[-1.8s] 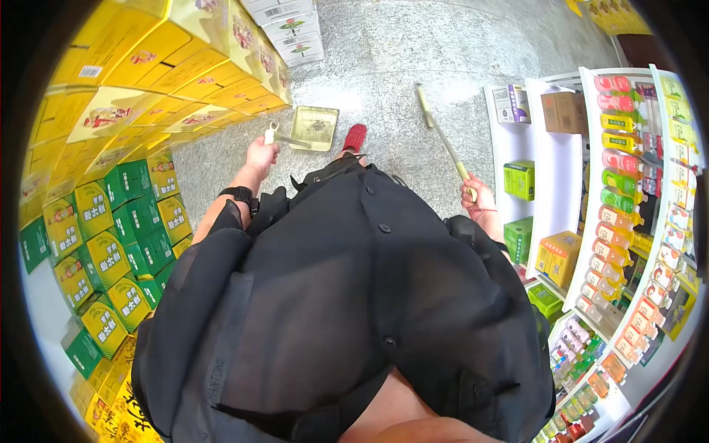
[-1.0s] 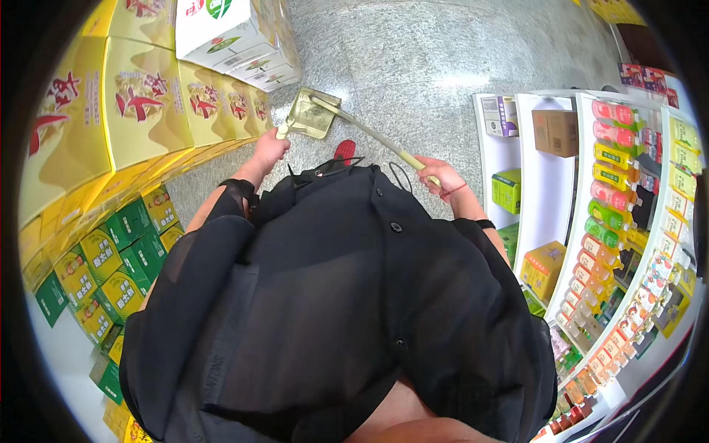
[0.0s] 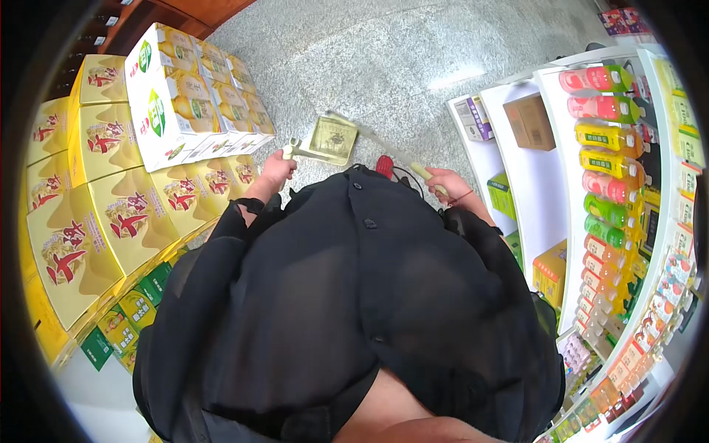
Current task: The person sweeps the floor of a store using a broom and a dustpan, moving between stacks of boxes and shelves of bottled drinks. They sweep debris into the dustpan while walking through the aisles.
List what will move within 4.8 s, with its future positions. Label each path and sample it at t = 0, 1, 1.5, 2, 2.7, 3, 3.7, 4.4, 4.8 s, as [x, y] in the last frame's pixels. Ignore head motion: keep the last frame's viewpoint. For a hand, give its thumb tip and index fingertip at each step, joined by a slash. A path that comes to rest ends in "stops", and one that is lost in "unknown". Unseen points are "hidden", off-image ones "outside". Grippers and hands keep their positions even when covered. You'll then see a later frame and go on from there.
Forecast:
pale green long-handled dustpan: [331, 141] [319, 95] [289, 63] [267, 61] [262, 41] [263, 24] [259, 11] [226, 1] outside
pale green broom: [384, 147] [400, 70] [364, 23] [347, 1] outside outside outside outside outside
left hand: [295, 165]/[294, 157] [294, 127]/[291, 122] [268, 93]/[265, 93] [262, 87]/[261, 87] [256, 63]/[254, 67] [260, 48]/[256, 53] [258, 27]/[254, 34] [232, 11]/[230, 17] [223, 5]/[222, 10]
right hand: [428, 184]/[423, 170] [432, 96]/[427, 89] [423, 24]/[420, 27] [372, 1]/[375, 2] outside outside outside outside outside

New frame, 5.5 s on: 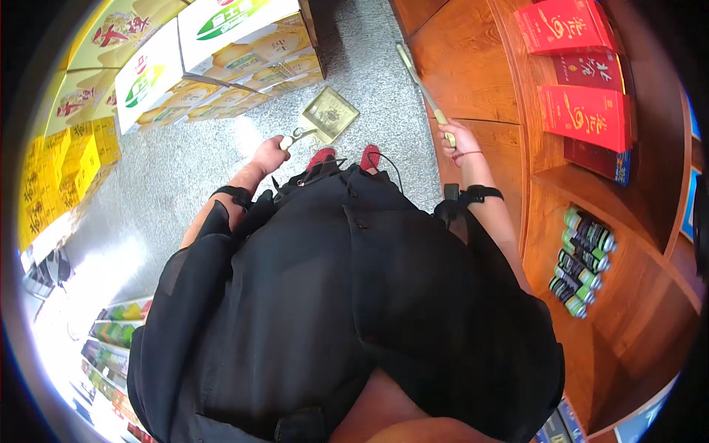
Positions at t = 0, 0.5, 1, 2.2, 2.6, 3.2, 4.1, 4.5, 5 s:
pale green long-handled dustpan: [328, 115] [337, 124] [307, 160] [221, 273] [215, 271] [208, 270] [199, 301] [190, 305] [175, 304]
pale green broom: [425, 94] [383, 129] [365, 120] [193, 223] [187, 235] [160, 244] [166, 291] [145, 296] [149, 303]
left hand: [286, 156]/[286, 150] [317, 165]/[308, 154] [289, 200]/[277, 190] [235, 295]/[233, 291] [234, 297]/[233, 294] [229, 294]/[229, 293] [212, 306]/[215, 306] [205, 312]/[208, 311] [186, 308]/[190, 308]
right hand: [440, 127]/[439, 121] [424, 161]/[415, 143] [436, 142]/[425, 128] [202, 211]/[203, 208] [193, 222]/[192, 220] [144, 221]/[151, 217] [144, 277]/[149, 270] [130, 286]/[133, 280] [144, 293]/[146, 289]

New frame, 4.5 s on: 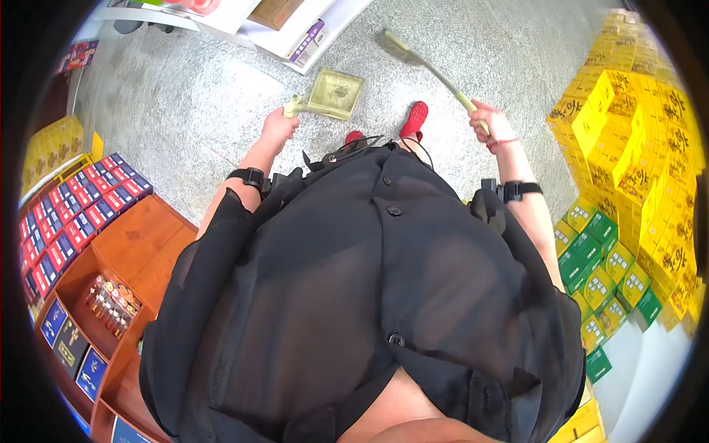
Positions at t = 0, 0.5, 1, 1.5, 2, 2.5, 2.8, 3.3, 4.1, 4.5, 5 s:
pale green long-handled dustpan: [333, 95] [374, 55] [394, 40] [421, 5] outside outside outside outside outside outside outside
pale green broom: [439, 76] [441, 22] [463, 37] outside outside outside outside outside outside hidden outside
left hand: [297, 122]/[296, 115] [338, 94]/[332, 91] [362, 68]/[356, 66] [388, 27]/[382, 25] outside outside outside outside outside outside outside
right hand: [472, 114]/[471, 103] [452, 51]/[451, 49] [504, 61]/[489, 51] [535, 10]/[529, 7] outside outside outside outside outside unknown

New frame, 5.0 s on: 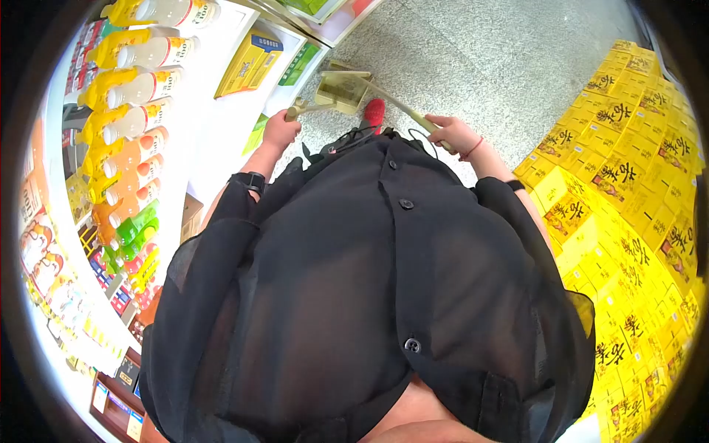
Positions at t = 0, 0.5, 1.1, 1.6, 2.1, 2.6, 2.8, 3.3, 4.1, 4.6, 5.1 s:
pale green long-handled dustpan: [340, 89] [352, 66] [393, 30] [421, 15] [442, 0] outside outside outside outside outside outside
pale green broom: [389, 100] [461, 47] [460, 21] [522, 21] outside outside outside outside outside hidden outside
left hand: [297, 125]/[298, 117] [303, 103]/[304, 97] [347, 66]/[344, 61] [378, 42]/[373, 38] [410, 23]/[403, 21] outside outside outside outside outside outside
right hand: [432, 139]/[426, 120] [506, 92]/[500, 79] [494, 64]/[485, 47] [566, 48]/[551, 40] [548, 1]/[546, 0] [565, 14]/[550, 9] [593, 16]/[579, 9] outside [613, 14]/[602, 8] unknown

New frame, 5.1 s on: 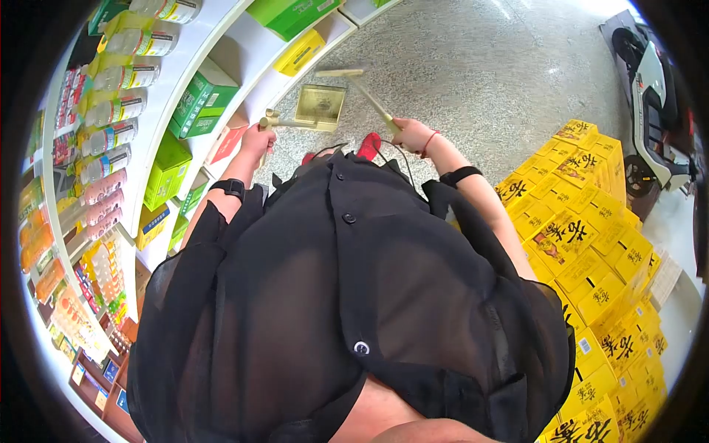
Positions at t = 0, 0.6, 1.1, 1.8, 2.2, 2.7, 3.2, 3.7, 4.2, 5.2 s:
pale green long-handled dustpan: [318, 109] [345, 74] [384, 24] [404, 3] outside outside outside outside outside outside
pale green broom: [371, 100] [457, 67] [489, 20] [487, 18] outside outside [543, 7] [581, 5] outside outside
left hand: [274, 136]/[272, 131] [305, 98]/[306, 90] [340, 48]/[339, 44] [365, 15]/[364, 14] [397, 6]/[394, 3] outside outside outside outside outside
right hand: [394, 143]/[391, 122] [503, 120]/[499, 107] [489, 38]/[490, 39] [540, 56]/[529, 51] [556, 18]/[553, 17] [536, 32]/[525, 20] [587, 40]/[574, 34] [596, 23]/[593, 23] [565, 0]/outside outside

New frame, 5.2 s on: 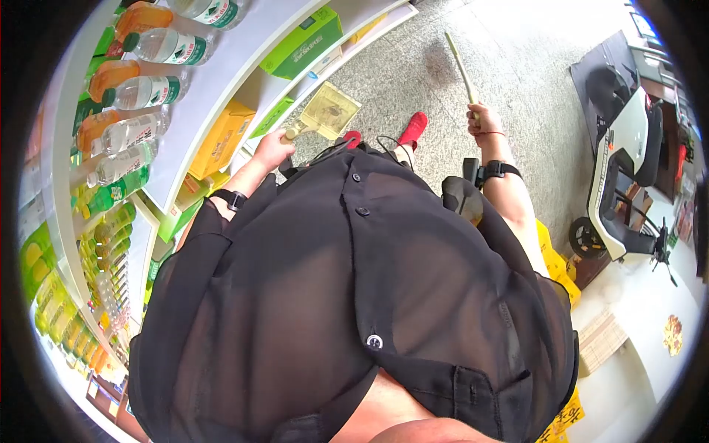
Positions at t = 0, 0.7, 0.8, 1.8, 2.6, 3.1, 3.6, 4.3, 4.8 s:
pale green long-handled dustpan: [328, 112] [405, 77] [415, 74] [453, 61] [500, 20] [506, 11] [511, 8] outside outside
pale green broom: [464, 76] [473, 93] [499, 86] [506, 86] [563, 34] [549, 37] [570, 14] [576, 23] [601, 19]
left hand: [291, 148]/[291, 139] [371, 102]/[370, 95] [378, 99]/[376, 92] [421, 67]/[417, 57] [474, 23]/[469, 17] [486, 12]/[481, 6] [492, 11]/[484, 3] outside outside
right hand: [469, 105]/[473, 103] [527, 131]/[516, 120] [546, 126]/[535, 115] [551, 127]/[539, 116] [569, 55]/[570, 56] [583, 75]/[571, 68] [590, 39]/[583, 36] [607, 52]/[597, 46] [623, 44]/[616, 39]

